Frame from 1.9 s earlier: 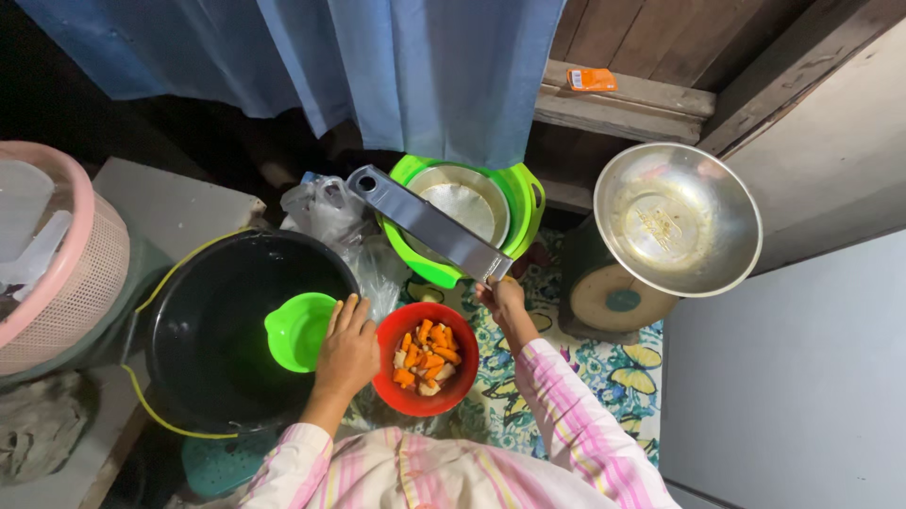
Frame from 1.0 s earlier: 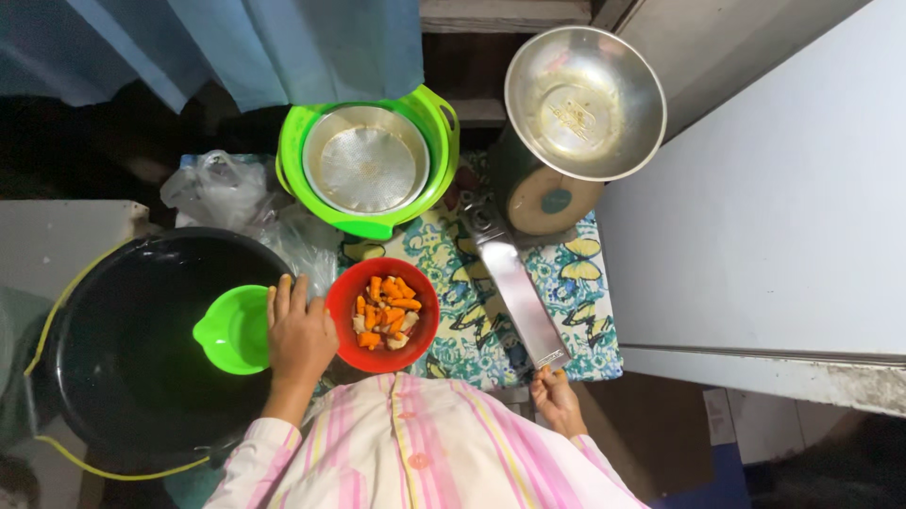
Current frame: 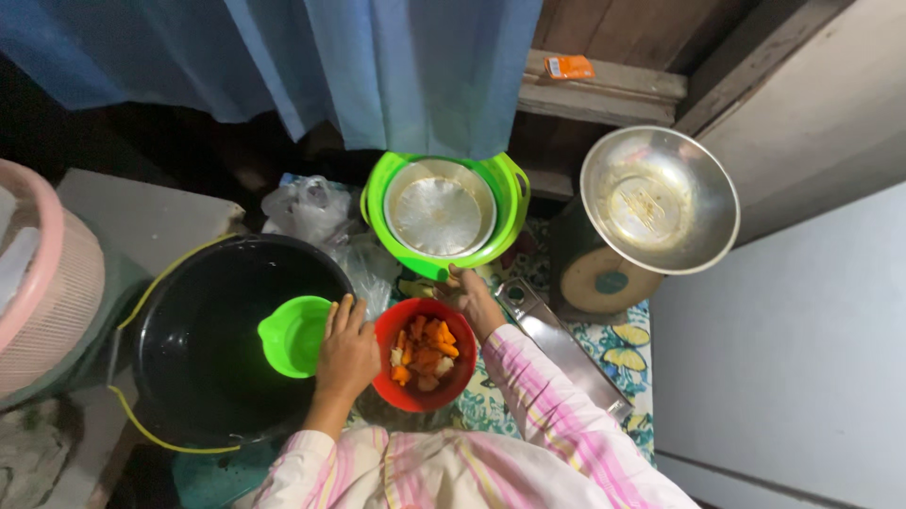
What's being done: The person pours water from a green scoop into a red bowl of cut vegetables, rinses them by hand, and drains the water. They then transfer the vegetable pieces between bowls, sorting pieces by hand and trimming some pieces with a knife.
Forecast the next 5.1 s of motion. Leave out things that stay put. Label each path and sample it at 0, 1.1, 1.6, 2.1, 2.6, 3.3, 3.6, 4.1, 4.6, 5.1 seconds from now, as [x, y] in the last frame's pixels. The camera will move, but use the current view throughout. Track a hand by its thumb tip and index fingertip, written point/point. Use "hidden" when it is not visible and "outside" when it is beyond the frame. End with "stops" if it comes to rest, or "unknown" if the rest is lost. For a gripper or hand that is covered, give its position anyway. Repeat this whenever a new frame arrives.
long metal grater: [563, 351] [563, 351] [563, 351] [563, 351] [563, 351] [563, 351] [563, 351] [563, 351] [563, 351] [611, 405]
green basin with flower print: [442, 206] [449, 222] [481, 307] [472, 312] [382, 228] [288, 247] [309, 245] [460, 300] [479, 322] [491, 363]
round metal pan: [439, 208] [443, 230] [476, 311] [463, 313] [467, 314] [473, 231] [453, 220] stops
red bowl: [423, 355] [423, 355] [423, 355] [423, 355] [423, 355] [423, 355] [426, 379] [559, 412] [518, 401] [481, 390]
left hand: [374, 337]/[368, 323] [375, 332]/[369, 320] [437, 359]/[438, 351] [426, 374]/[429, 376] [316, 301]/[275, 259] [275, 350]/[260, 319] [289, 356]/[275, 324] [388, 378]/[389, 353] [405, 377]/[408, 358] [417, 394]/[422, 381]
right hand: [445, 252]/[442, 256] [490, 267]/[487, 275] [535, 380]/[527, 376] [504, 342]/[542, 319] [529, 326]/[521, 309] [491, 240]/[496, 241] [448, 318]/[474, 304] [526, 396]/[531, 389] [475, 390]/[491, 366] [577, 397]/[607, 376]

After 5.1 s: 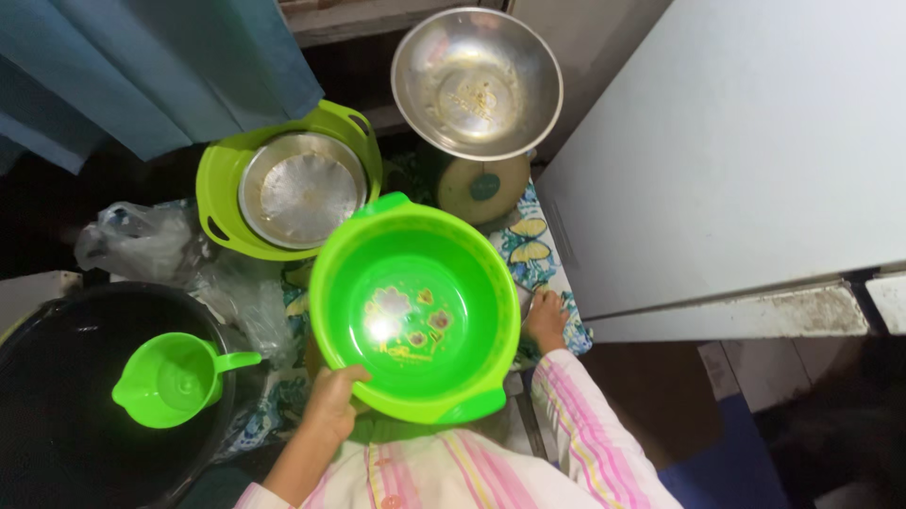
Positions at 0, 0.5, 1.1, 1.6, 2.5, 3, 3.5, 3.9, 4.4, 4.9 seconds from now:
long metal grater: [522, 300] [557, 266] [593, 262] [377, 225] [335, 211] stops
green basin with flower print: [415, 311] [465, 338] [512, 319] [463, 296] stops
red bowl: [391, 344] [359, 350] [359, 350] [359, 350] [372, 354] [359, 355] [366, 321] [382, 316] [423, 307] [402, 282]
small lime-green bowl: hidden hidden hidden hidden hidden [342, 404] [335, 339] [349, 338] [337, 338] [337, 351]
left hand: [367, 371]/[368, 356] [417, 382]/[410, 352] [480, 341]/[463, 323] [452, 323]/[448, 310] [356, 377]/[349, 373] [325, 373]/[334, 373] [328, 353]/[342, 352] [343, 363]/[332, 349] [327, 384]/[312, 368] [315, 399]/[298, 380]
right hand: [519, 303]/[537, 273] [616, 307]/[631, 274] [702, 327]/[692, 308] [450, 244]/[449, 235] [414, 307]/[405, 286] [410, 302]/[417, 296] [431, 311]/[435, 312] [450, 316]/[453, 316] [486, 319]/[493, 320] [450, 298]/[459, 296]

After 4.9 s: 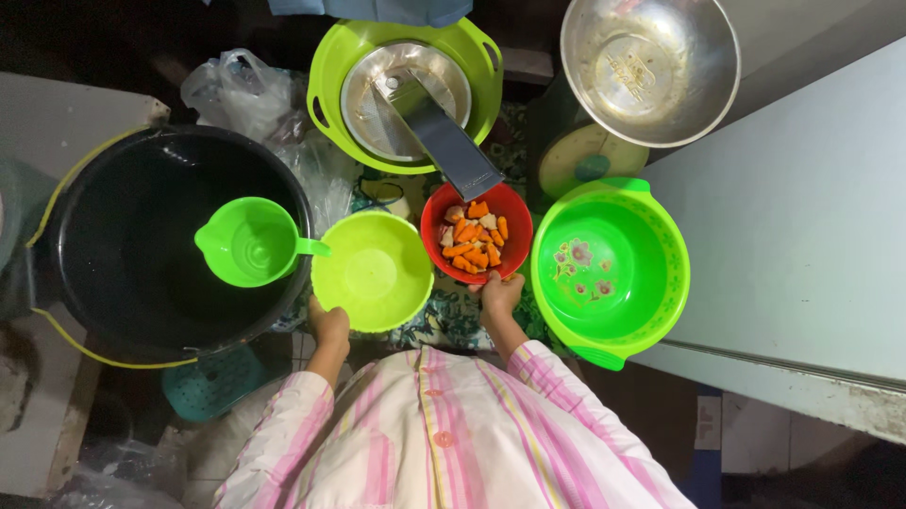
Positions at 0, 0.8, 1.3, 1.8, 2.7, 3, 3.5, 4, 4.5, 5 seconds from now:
green basin with flower print: [610, 270] [610, 270] [611, 294] stops
red bowl: [477, 230] [484, 279] [474, 282] stops
small lime-green bowl: [372, 270] [376, 274] [386, 254] [369, 266] stops
green water scoop: [251, 242] [251, 242] [251, 242] [251, 242] [251, 242] [251, 242] [251, 242] [251, 242] [234, 268] [245, 263]
black bucket with yellow handle: [181, 243] [181, 243] [181, 243] [181, 243] [181, 243] [181, 243] [272, 243] [247, 239] [153, 241] [153, 241]
left hand: [335, 305]/[325, 283] [337, 287]/[322, 275] [358, 283]/[349, 259] [413, 291]/[394, 235] [382, 249]/[330, 184] [296, 225]/[230, 157] [193, 263]/[153, 221] [169, 218]/[166, 183] [210, 234]/[213, 236] [309, 308]/[310, 304]
right hand: [494, 261]/[502, 263] [508, 318]/[528, 322] [568, 332]/[580, 327] [457, 274]/[498, 229] [391, 240]/[429, 176] [329, 226]/[357, 164] [403, 199]/[409, 197] [401, 238]/[406, 242] [309, 306]/[335, 256] [324, 300]/[328, 274]

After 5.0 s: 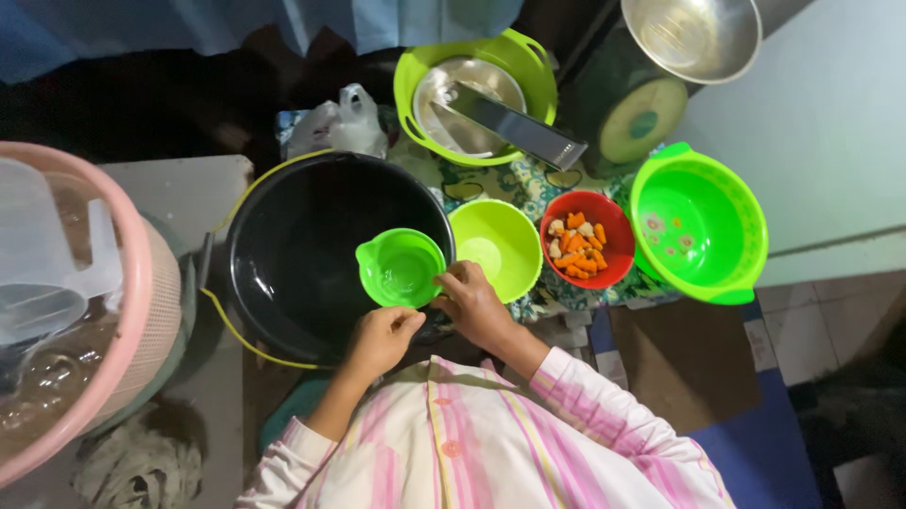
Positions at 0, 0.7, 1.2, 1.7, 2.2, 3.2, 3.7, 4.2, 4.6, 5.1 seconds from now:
red bowl: [586, 239] [586, 239] [586, 239] [586, 239] [544, 249] [459, 268] [469, 262] [495, 254] stops
small lime-green bowl: [493, 250] [493, 250] [479, 253] [496, 277] [611, 230] [548, 249] [553, 244] [587, 233] stops
green water scoop: [401, 269] [377, 265] [366, 283] [345, 272] [330, 259] [330, 259] [330, 259] [351, 239] [348, 233] [367, 214]
left hand: [421, 317]/[416, 315] [376, 275]/[393, 279] [371, 303]/[369, 302] [392, 304]/[382, 309] [527, 266]/[523, 278] [397, 303]/[397, 307] [419, 299]/[412, 301] [342, 263]/[320, 257] [329, 257]/[326, 238] [337, 279]/[316, 260]
right hand: [435, 304]/[437, 278] [393, 291]/[387, 264] [500, 271]/[517, 276] [532, 305]/[524, 305] [638, 283]/[636, 277] [568, 290]/[564, 288] [571, 277]/[572, 287] [423, 254]/[420, 238] [382, 238]/[390, 219] [384, 252]/[384, 244]

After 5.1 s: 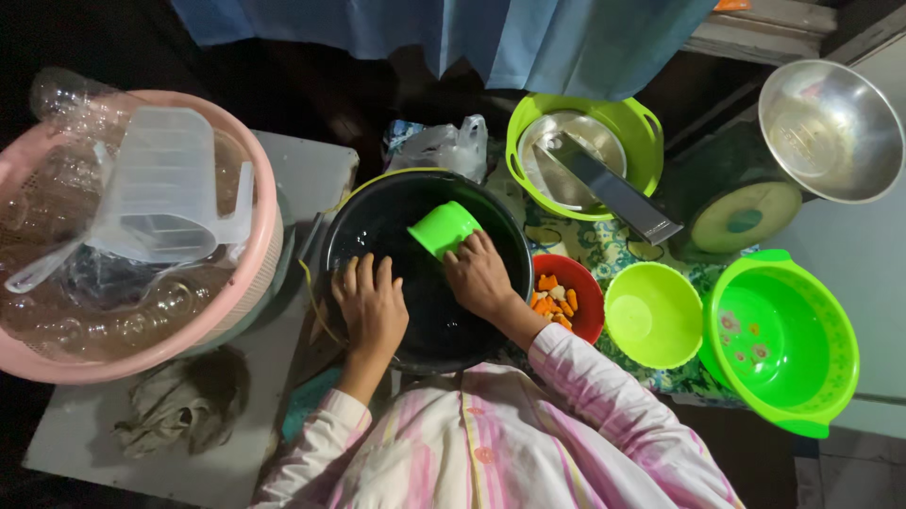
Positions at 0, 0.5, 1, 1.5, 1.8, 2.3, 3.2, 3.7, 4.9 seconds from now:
green water scoop: [444, 230] [427, 265] [463, 273] [574, 298] [581, 314] [589, 322] [597, 305] [589, 287] [424, 270]
left hand: [399, 282]/[387, 259] [398, 279]/[382, 257] [416, 306]/[393, 277] [466, 304]/[448, 278] [453, 299]/[434, 276] [449, 297]/[431, 279] [449, 296]/[432, 279] [452, 295]/[435, 278] [425, 299]/[413, 278]
right hand: [447, 269]/[450, 262] [466, 251]/[462, 254] [520, 275]/[519, 271] [630, 310]/[635, 308] [624, 322]/[627, 327] [628, 323]/[630, 333] [610, 307]/[624, 312] [575, 324]/[582, 322] [433, 256]/[434, 250]

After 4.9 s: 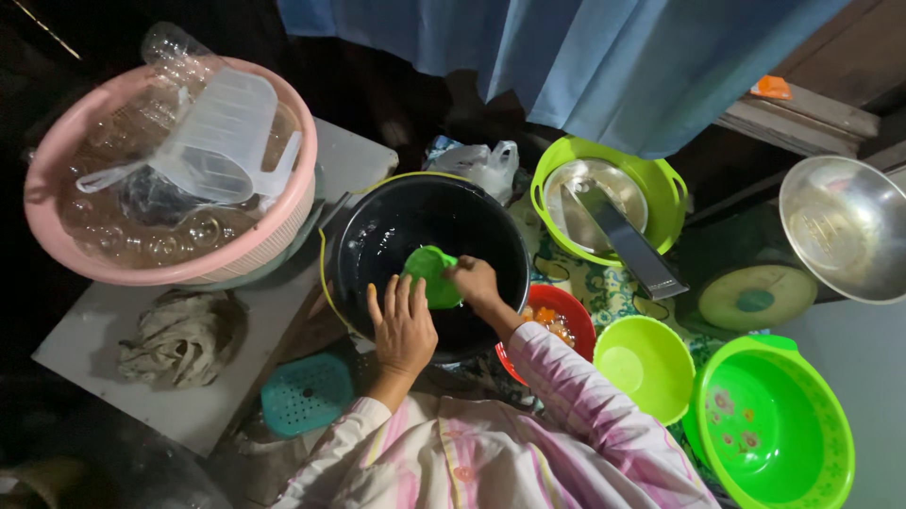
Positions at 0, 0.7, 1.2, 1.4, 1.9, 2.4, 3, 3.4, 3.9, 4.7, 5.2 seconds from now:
green water scoop: [432, 277] [478, 256] [581, 335] [591, 356] [606, 371] [606, 366] [588, 333] [496, 268] [475, 279] [453, 292] [453, 292]
cut vegetable pieces: [549, 327] [549, 327] [549, 327] [549, 327] [549, 327] [549, 327] [549, 327] [549, 327] [549, 327] [528, 333] [525, 335]
left hand: [425, 302]/[418, 279] [419, 310]/[418, 300] [453, 315]/[451, 299] [458, 315]/[454, 296] [449, 314]/[442, 295] [448, 315]/[442, 297] [450, 316]/[447, 301] [454, 320]/[454, 314] [464, 332]/[465, 324] [503, 386]/[501, 332] [491, 379]/[507, 338]
right hand: [444, 267]/[447, 262] [531, 263]/[533, 259] [631, 357]/[637, 358] [635, 374]/[637, 375] [639, 380]/[641, 394] [634, 373]/[633, 389] [630, 348]/[639, 354] [525, 276]/[532, 284] [502, 284]/[518, 288] [508, 380]/[530, 324] [495, 369]/[512, 322]

